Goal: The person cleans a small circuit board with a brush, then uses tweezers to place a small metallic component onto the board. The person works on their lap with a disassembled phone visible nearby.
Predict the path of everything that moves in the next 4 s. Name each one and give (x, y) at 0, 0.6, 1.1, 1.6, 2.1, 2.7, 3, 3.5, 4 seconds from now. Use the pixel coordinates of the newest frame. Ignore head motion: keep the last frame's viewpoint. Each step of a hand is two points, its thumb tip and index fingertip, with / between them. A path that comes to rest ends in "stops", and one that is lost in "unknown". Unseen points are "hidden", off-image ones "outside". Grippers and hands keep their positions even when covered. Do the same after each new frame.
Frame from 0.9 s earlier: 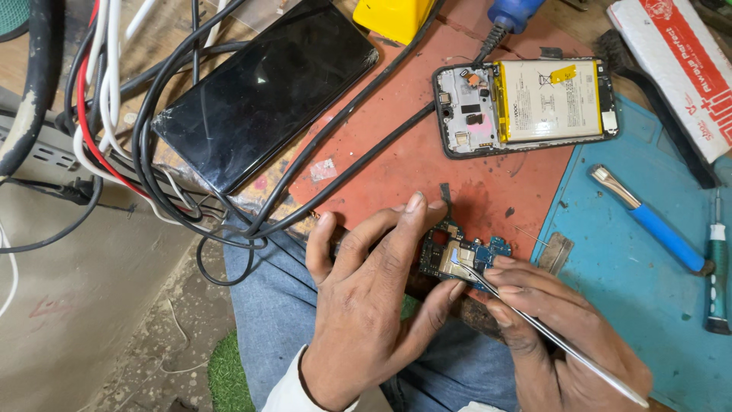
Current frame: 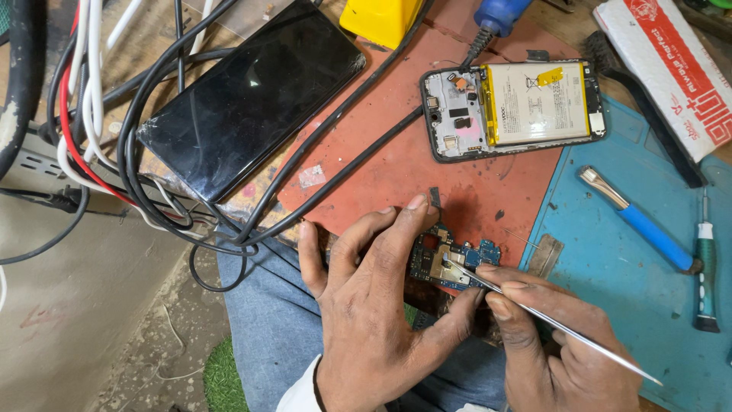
metal tweezers: (549, 320) (561, 328) (546, 341) (521, 346) (574, 343) (589, 335) (591, 343) (665, 360) (625, 288)
small blue circuit board: (453, 261) (455, 263) (452, 269) (425, 272) (453, 269) (468, 270) stops
left hand: (469, 301)/(420, 207) (471, 302)/(414, 209) (464, 305)/(403, 216) (418, 291)/(385, 220) (457, 304)/(410, 228) (516, 322)/(499, 249) (542, 346)/(515, 252) (553, 357)/(514, 257) (562, 364)/(519, 243)
right hand: (502, 302)/(523, 287) (511, 308)/(530, 289) (495, 311)/(519, 304) (477, 303)/(503, 305) (527, 308)/(549, 305) (549, 300)/(563, 295) (545, 301)/(560, 298) (622, 333)/(632, 318) (610, 290)/(641, 284)

